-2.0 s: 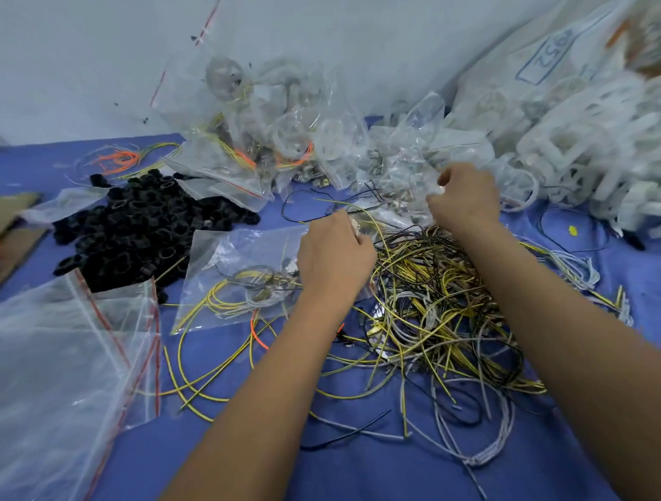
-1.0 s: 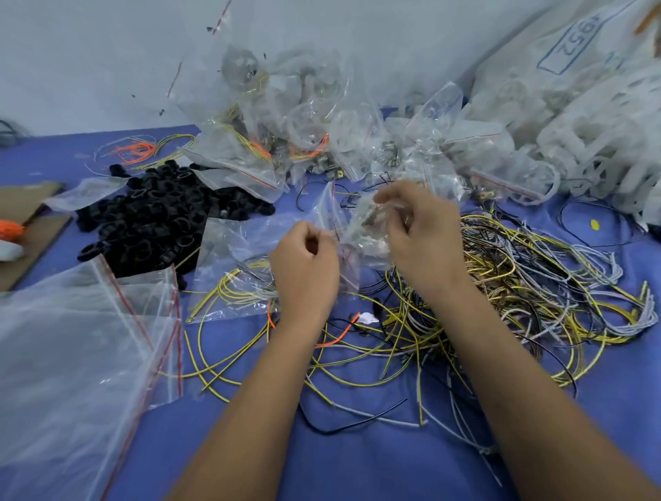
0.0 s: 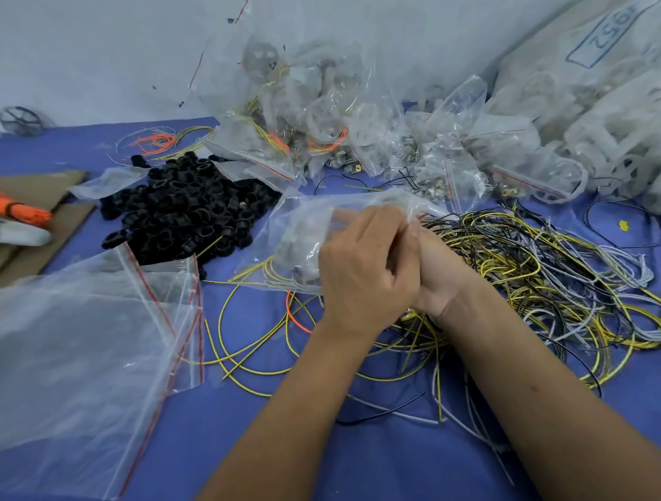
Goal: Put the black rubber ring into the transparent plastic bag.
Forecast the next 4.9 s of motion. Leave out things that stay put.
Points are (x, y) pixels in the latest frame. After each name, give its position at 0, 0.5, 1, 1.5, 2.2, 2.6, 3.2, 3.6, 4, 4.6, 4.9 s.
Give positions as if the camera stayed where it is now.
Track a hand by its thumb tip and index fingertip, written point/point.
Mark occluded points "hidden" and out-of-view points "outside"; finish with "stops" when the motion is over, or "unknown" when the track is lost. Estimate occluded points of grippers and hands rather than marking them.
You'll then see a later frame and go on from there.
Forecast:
clear zip bag with parts: (305, 238) (301, 234) (332, 242) (332, 242) (291, 239) (269, 242) (299, 242) (292, 240) (298, 243) stops
small packet of metal parts: (305, 248) (305, 258) (338, 252) (338, 252) hidden hidden hidden hidden hidden hidden hidden
white plastic spoked wheel: (564, 178) (564, 178) (578, 168) (585, 177) (423, 183) (377, 221) (307, 247) (302, 247) (301, 243) stops
left hand: (402, 225)/(391, 242) (387, 211)/(380, 235) (562, 200)/(551, 213) (572, 195)/(559, 208) (360, 222)/(356, 240) (328, 213)/(334, 226) (398, 221)/(394, 228) (398, 211)/(389, 210) (373, 208)/(383, 224) (471, 187)/(458, 187) (624, 204)/(603, 220)
right hand: (355, 230)/(336, 229) (396, 212)/(380, 229) (578, 185)/(566, 186) (582, 180)/(583, 197) (435, 178)/(437, 196) (392, 216)/(388, 230) (372, 251)/(367, 255) (372, 227)/(355, 229) (380, 229)/(367, 237) (469, 193)/(471, 206) (622, 207)/(628, 205)

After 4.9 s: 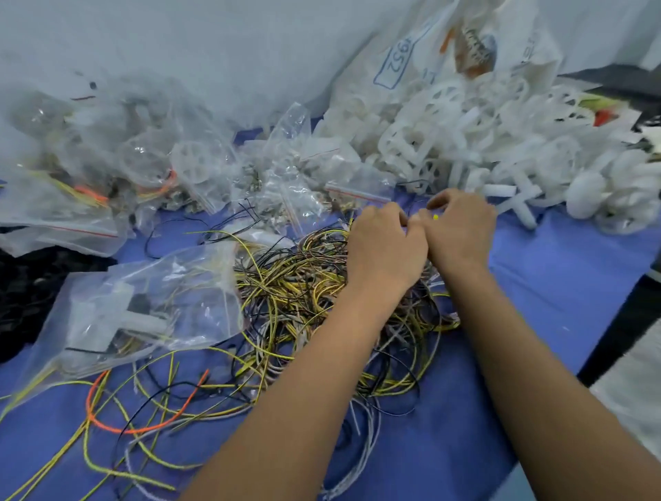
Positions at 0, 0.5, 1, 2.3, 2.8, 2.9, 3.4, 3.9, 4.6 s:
clear zip bag with parts: (139, 310) (139, 310) (139, 310) (137, 309) (104, 315) (110, 308) (117, 303) (92, 308) (94, 297)
white plastic spoked wheel: (103, 318) (103, 318) (103, 318) (100, 319) (66, 335) (62, 335) (53, 348) (46, 344) (33, 352)
white plastic spoked wheel: hidden hidden (484, 198) (242, 229) (192, 254) (183, 256) (67, 302) (65, 286) (61, 262)
white plastic wheel with stem: (519, 196) (496, 188) (438, 179) (322, 244) stops
left hand: (414, 211)/(407, 226) (467, 234)/(464, 247) (411, 201)/(417, 206) (197, 297)/(181, 283) (153, 271)/(153, 284) (167, 272)/(166, 284) (173, 262)/(174, 278) (105, 266)/(113, 277) (142, 254)/(150, 270)
right hand: (423, 209)/(428, 206) (489, 217)/(492, 198) (468, 193)/(475, 183) (255, 226)/(255, 237) (202, 269)/(209, 255) (196, 279)/(198, 268) (166, 279)/(128, 311) (171, 288)/(157, 234) (167, 274)/(122, 277)

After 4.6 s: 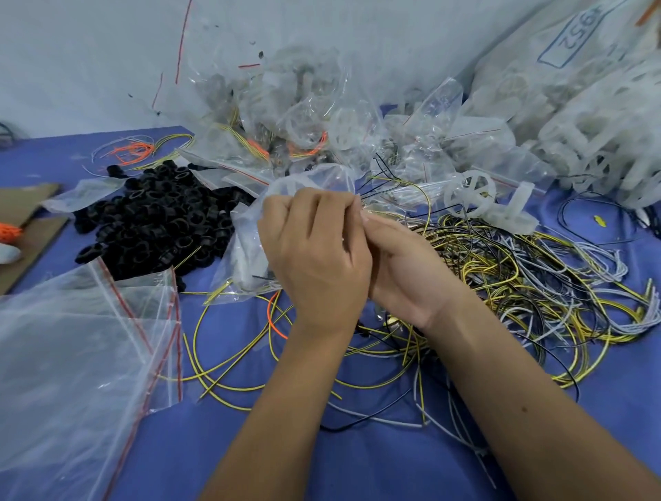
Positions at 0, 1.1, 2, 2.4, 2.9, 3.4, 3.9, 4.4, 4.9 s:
clear zip bag with parts: (258, 232) (316, 220) (288, 138) (362, 289) (361, 311) (356, 315) (357, 325) stops
white plastic spoked wheel: (246, 260) (237, 269) (291, 217) (327, 290) (348, 380) stops
white plastic spoked wheel: (284, 191) hidden (290, 168) (366, 326) (355, 335) stops
left hand: (342, 195)/(342, 211) (291, 184)/(296, 198) (237, 176)/(273, 173) (325, 217)/(346, 209) (314, 223)/(317, 230) (293, 237)/(283, 220) (375, 214)/(370, 212) (365, 221)/(362, 219) (362, 219)/(356, 220)
right hand: (351, 218)/(327, 212) (322, 267)/(327, 245) outside/(308, 18) (375, 128)/(368, 148) (380, 201)/(391, 214) (390, 203)/(391, 202) (378, 205)/(376, 205) (373, 210)/(371, 215) (373, 210)/(369, 214)

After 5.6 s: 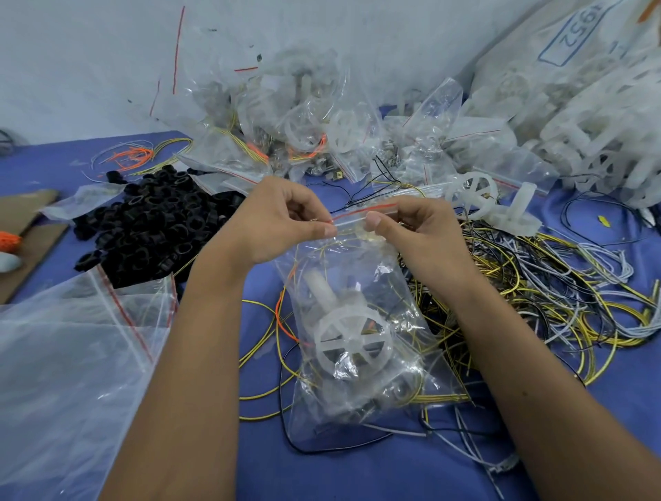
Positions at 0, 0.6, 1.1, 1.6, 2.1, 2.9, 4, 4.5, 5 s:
left hand: (332, 236)/(327, 228) (302, 238)/(297, 229) (354, 228)/(356, 224) (359, 231)/(354, 212) (343, 232)/(329, 210) (317, 221)/(294, 201) (291, 221)/(277, 213) (290, 234)/(286, 225) (288, 221)/(286, 221)
right hand: (369, 217)/(365, 214) (377, 213)/(374, 213) (362, 224)/(361, 219) (366, 218)/(363, 217) (372, 217)/(376, 223) (379, 212)/(385, 222) (304, 217)/(310, 216) (287, 219)/(296, 220) (291, 215)/(297, 216)

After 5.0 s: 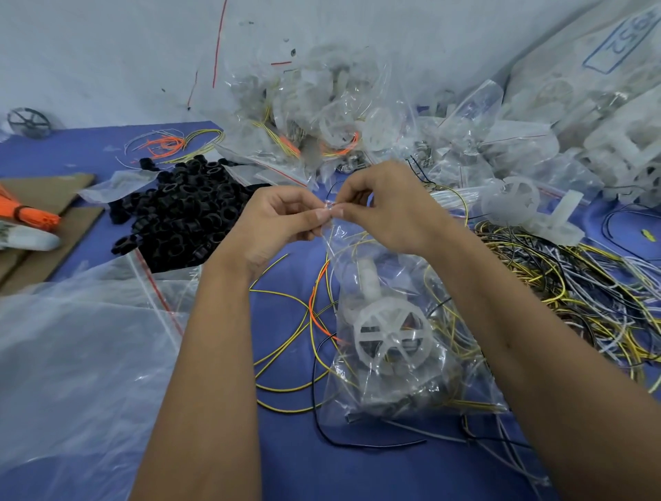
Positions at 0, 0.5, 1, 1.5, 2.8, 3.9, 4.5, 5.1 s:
left hand: (329, 217)/(327, 217) (332, 216)/(327, 217) (339, 216)/(336, 214) (346, 222)/(339, 222) (357, 228)/(354, 225) (366, 223)/(363, 223) (373, 231)/(366, 229) (381, 225)/(371, 223)
right hand: (332, 210)/(337, 213) (339, 211)/(344, 214) (350, 212)/(357, 216) (358, 215)/(363, 220) (379, 217)/(382, 220) (373, 222)/(373, 221) (383, 216)/(382, 216) (401, 211)/(401, 212)

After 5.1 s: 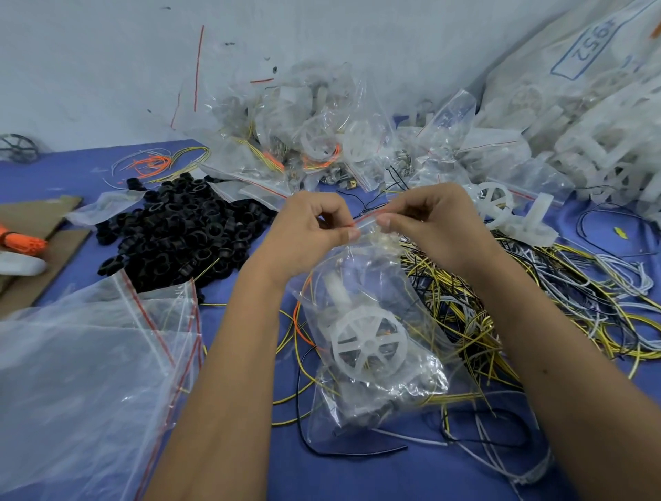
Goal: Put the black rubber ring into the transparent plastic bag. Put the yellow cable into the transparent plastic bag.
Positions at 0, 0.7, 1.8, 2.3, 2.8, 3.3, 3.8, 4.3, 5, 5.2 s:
clear zip bag with parts: (374, 333) (364, 311) (322, 138) (322, 138) (327, 166) (333, 158) (343, 176) stops
white plastic spoked wheel: (372, 390) (375, 368) hidden hidden hidden hidden hidden hidden hidden hidden
white plastic spoked wheel: (369, 344) (349, 337) hidden hidden hidden hidden (333, 189) stops
empty clear zip bag: hidden hidden (133, 346) (126, 415) (224, 429) (225, 424) (297, 307) (235, 312) (230, 295) (233, 300)
left hand: (359, 235)/(350, 234) (334, 193)/(331, 195) (172, 173)/(190, 180) (122, 237)/(154, 267) (270, 240)/(254, 273) (248, 349)/(260, 331) (295, 229)/(278, 227) (316, 261)/(314, 276) (275, 257)/(270, 267) (284, 261)/(273, 271)
right hand: (378, 221)/(378, 222) (352, 283)/(361, 288) (232, 260)/(226, 261) (166, 341)/(171, 338) (312, 179)/(307, 181) (319, 189)/(307, 187) (317, 276)/(336, 297) (311, 291)/(343, 298) (316, 196)/(314, 215) (289, 225)/(273, 225)

